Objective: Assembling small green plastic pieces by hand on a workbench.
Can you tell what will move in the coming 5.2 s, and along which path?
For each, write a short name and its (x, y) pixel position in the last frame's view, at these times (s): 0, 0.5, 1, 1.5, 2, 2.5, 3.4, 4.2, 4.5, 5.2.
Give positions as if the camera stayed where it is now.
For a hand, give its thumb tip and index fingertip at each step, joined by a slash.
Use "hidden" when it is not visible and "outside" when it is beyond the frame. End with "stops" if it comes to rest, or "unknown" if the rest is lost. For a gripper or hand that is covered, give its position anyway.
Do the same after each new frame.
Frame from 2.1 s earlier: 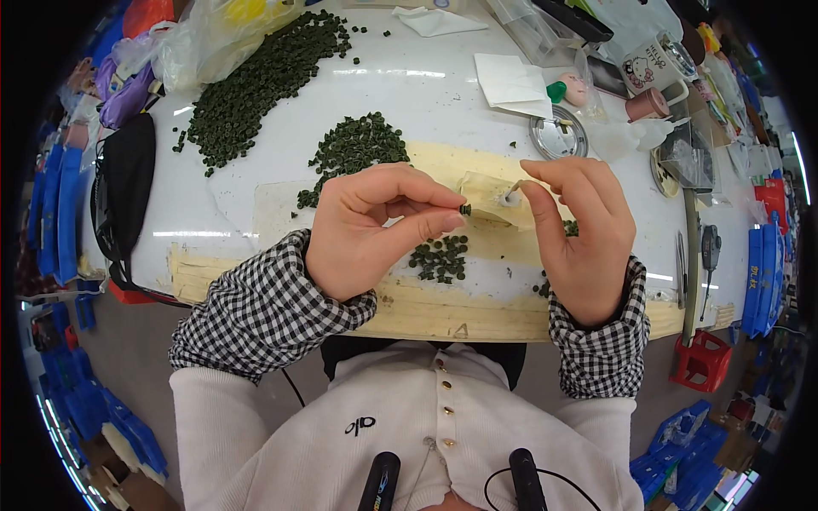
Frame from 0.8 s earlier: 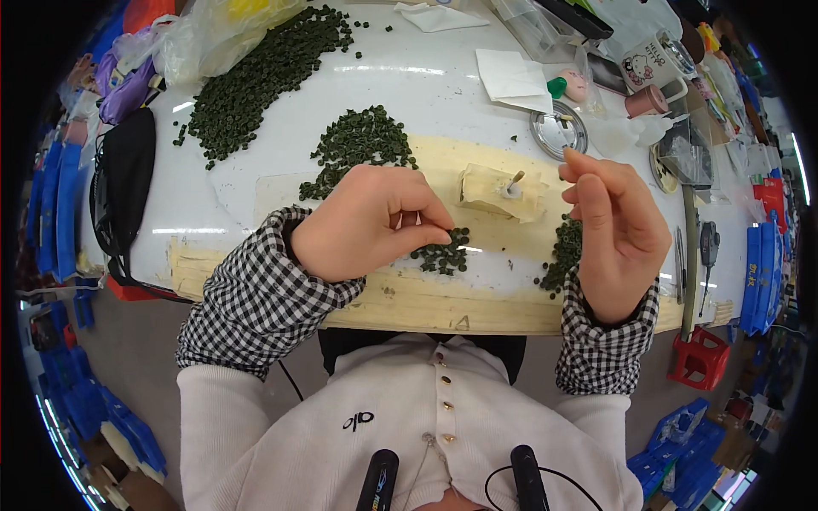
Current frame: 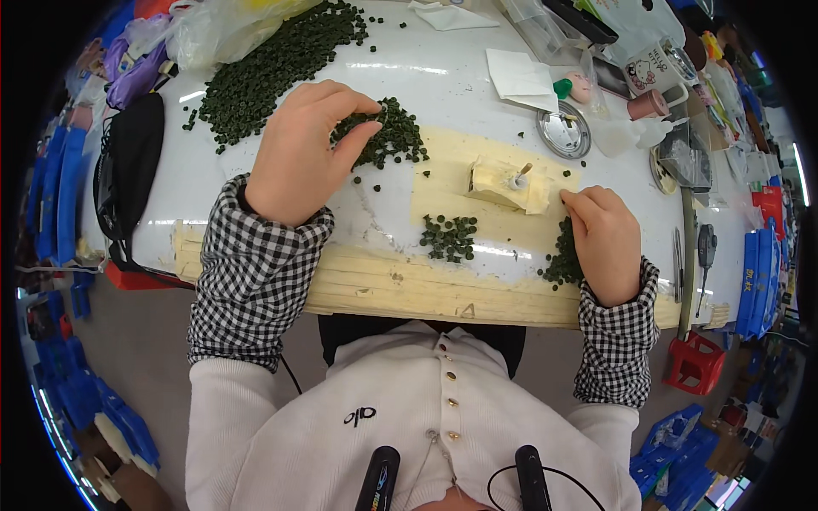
handful of green plastic pieces: hidden hidden (339, 173) (301, 139) (305, 152) (306, 173) hidden (428, 180) (432, 189) (428, 192)
small green plastic cap: hidden hidden hidden hidden hidden hidden (527, 202) (511, 194) (505, 195) (499, 196)
left hand: (368, 129)/(361, 109) (344, 194)/(333, 150) (332, 182)/(336, 164) (280, 134)/(300, 123) (293, 128)/(312, 108) (300, 147)/(331, 128) (467, 171)/(490, 165) (472, 190)/(487, 177) (479, 201)/(491, 189) (475, 211)/(482, 195)
right hand: (577, 208)/(572, 198) (576, 201)/(572, 192) (577, 201)/(575, 192) (577, 200)/(574, 191) (576, 198)/(574, 190) (593, 197)/(596, 194) (530, 216)/(523, 191) (518, 208)/(517, 191) (512, 208)/(512, 192) (509, 210)/(508, 194)

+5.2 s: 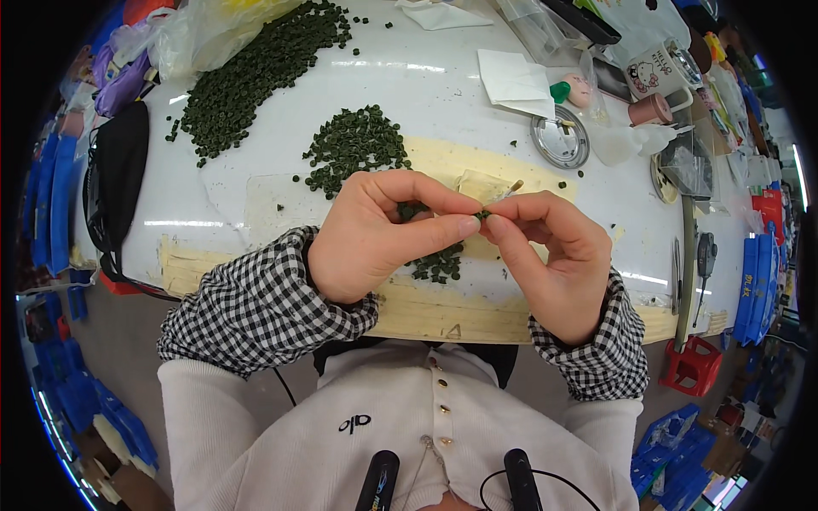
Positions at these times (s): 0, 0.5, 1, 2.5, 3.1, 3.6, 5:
needle applicator with tan handle: (514, 188) (514, 188) (514, 188) (514, 188) (514, 188) (514, 188) (566, 207)
small green plastic piece: (479, 216) (482, 216) (477, 206) (469, 197) (468, 200) hidden (476, 214)
small green plastic cap: (486, 215) (486, 211) (482, 207) (477, 197) (475, 200) (475, 199) (483, 214)
left hand: (459, 232)/(467, 213) (461, 232)/(469, 213) (462, 217)/(468, 201) (441, 210)/(458, 187) (445, 211)/(459, 191) unknown
right hand: (496, 230)/(495, 213) (498, 227)/(500, 208) (497, 229)/(493, 208) (494, 235)/(480, 196) (496, 236)/(478, 198) (499, 236)/(478, 195) (587, 202)/(587, 188)

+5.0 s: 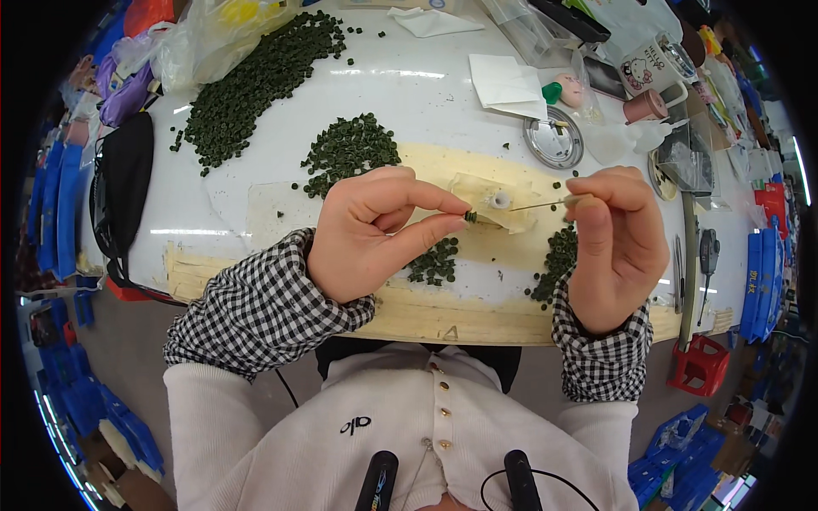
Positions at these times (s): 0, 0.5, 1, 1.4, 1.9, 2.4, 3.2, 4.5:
needle applicator with tan handle: (552, 204) (512, 222) (536, 197) (502, 190) stops
small green plastic piece: (468, 216) (473, 232) (472, 230) (461, 207) (457, 202) (460, 204) hidden hidden
small green plastic cap: (474, 216) (478, 233) (477, 231) (467, 207) (464, 201) (466, 204) hidden hidden
left hand: (445, 231)/(451, 210) (452, 244)/(463, 222) (451, 242)/(460, 223) (438, 223)/(444, 199) (433, 217)/(449, 194) (437, 219)/(450, 198) (382, 134)/(396, 149) (392, 143)/(415, 144)
right hand: (573, 199)/(574, 186) (523, 216)/(519, 203) (547, 191)/(547, 185) (526, 194)/(530, 177) (492, 241)/(470, 198) (496, 233)/(481, 202) (558, 203)/(565, 202) (558, 164)/(568, 164)

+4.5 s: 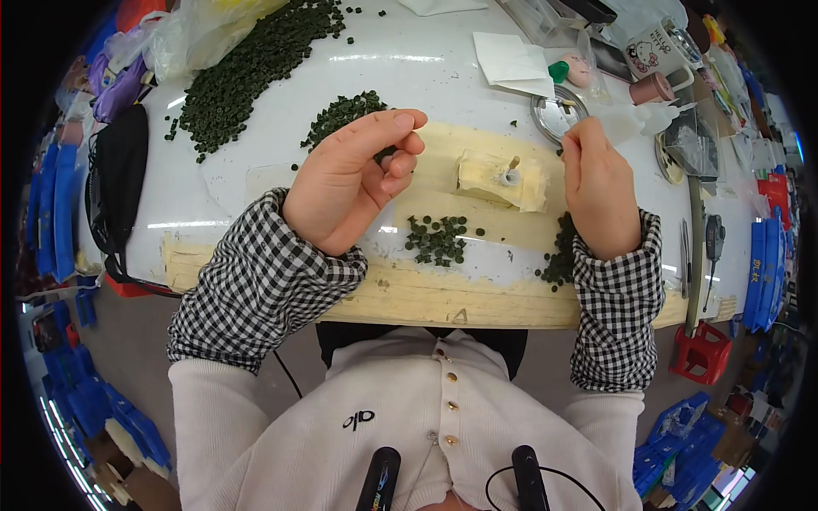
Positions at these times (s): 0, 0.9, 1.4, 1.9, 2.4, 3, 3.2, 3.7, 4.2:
handful of green plastic pieces: (383, 155) hidden hidden hidden hidden (399, 174) (398, 176) (397, 184) (398, 184)
small green plastic piece: hidden (431, 140) (442, 142) (459, 175) (458, 170) (462, 170) (463, 174) (469, 189) (471, 194)
small green plastic cap: hidden hidden hidden (509, 193) (497, 187) (495, 181) (495, 180) (479, 190) (477, 195)
left hand: (397, 118)/(421, 120) (414, 134)/(439, 130) (421, 144)/(448, 135) (440, 167)/(460, 174) (434, 168)/(459, 167) (438, 178)/(456, 158) (440, 179)/(458, 162) (453, 203)/(450, 184) (458, 202)/(463, 186)
right hand: (567, 143)/(578, 143) (541, 139)/(541, 134) (540, 118)/(542, 111) (521, 196)/(497, 179) (511, 192)/(482, 169) (505, 192)/(489, 167) (501, 191)/(486, 170) (487, 209)/(477, 181) (485, 218)/(475, 185)

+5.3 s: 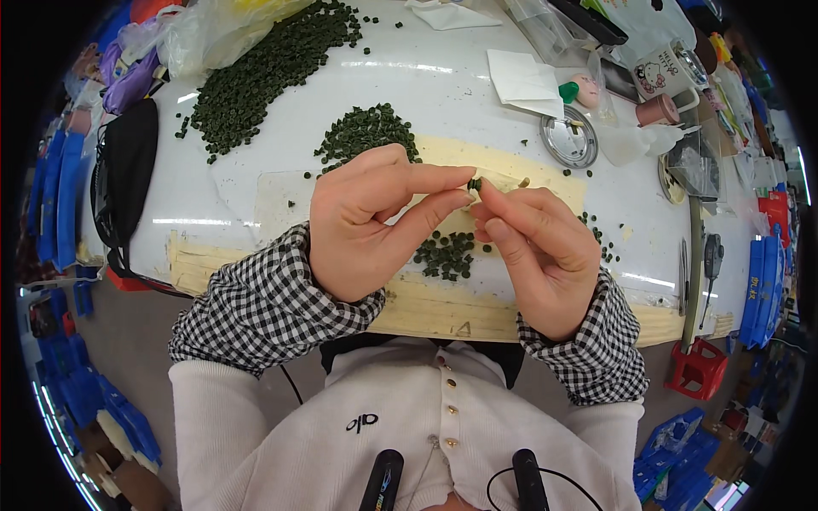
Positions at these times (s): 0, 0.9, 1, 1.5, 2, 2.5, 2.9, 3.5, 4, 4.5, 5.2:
needle applicator with tan handle: (523, 184) (523, 184) (523, 184) (523, 184) (523, 184) (523, 184) (519, 185) (527, 223) (523, 223) (541, 187) (531, 186)
small green plastic piece: (472, 185) (472, 190) (471, 190) (475, 197) (482, 215) (479, 209) (477, 207) (487, 231) (488, 232) (483, 218) (476, 199)
small green plastic cap: (478, 184) (478, 188) (478, 189) (482, 197) (487, 215) (485, 209) (483, 207) (492, 232) (492, 233) (487, 218) (483, 198)
left hand: (448, 202)/(461, 174) (449, 202)/(461, 180) (448, 200)/(460, 177) (451, 208)/(467, 184) (453, 222)/(476, 201) (455, 216)/(473, 197) (457, 217)/(471, 196) (462, 237)/(479, 224) (468, 238)/(482, 222) (459, 226)/(477, 206) (451, 209)/(469, 185)
right hand: (493, 229)/(479, 187) (497, 227)/(483, 188) (500, 229)/(485, 190) (502, 224)/(499, 194) (501, 227)/(502, 210) (537, 199)/(548, 176) (526, 189)/(534, 181) (538, 211)/(531, 203) (529, 213)/(526, 211) (549, 174)/(561, 176) (510, 229)/(497, 193)

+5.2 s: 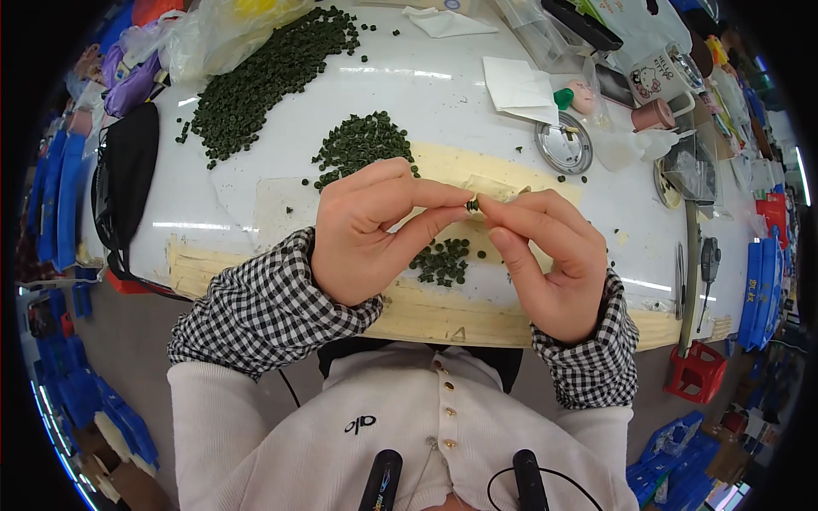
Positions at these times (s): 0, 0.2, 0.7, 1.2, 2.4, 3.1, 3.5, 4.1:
small green plastic piece: (469, 206) (466, 205) (467, 199) (444, 245) hidden hidden hidden hidden
small green plastic piece: hidden hidden hidden hidden (431, 183) (438, 189) (455, 196) (459, 196)
left hand: (445, 216)/(462, 192) (440, 214)/(463, 189) (446, 213)/(460, 193) (431, 248)/(432, 237) (420, 173)/(455, 162) (426, 178)/(444, 177) (434, 192)/(451, 185) (434, 193)/(462, 183)
right hand: (503, 235)/(489, 199) (492, 240)/(477, 203) (516, 225)/(506, 193) (586, 225)/(591, 222) (506, 236)/(491, 216) (495, 226)/(476, 209) (500, 227)/(497, 209) (500, 219)/(488, 198)

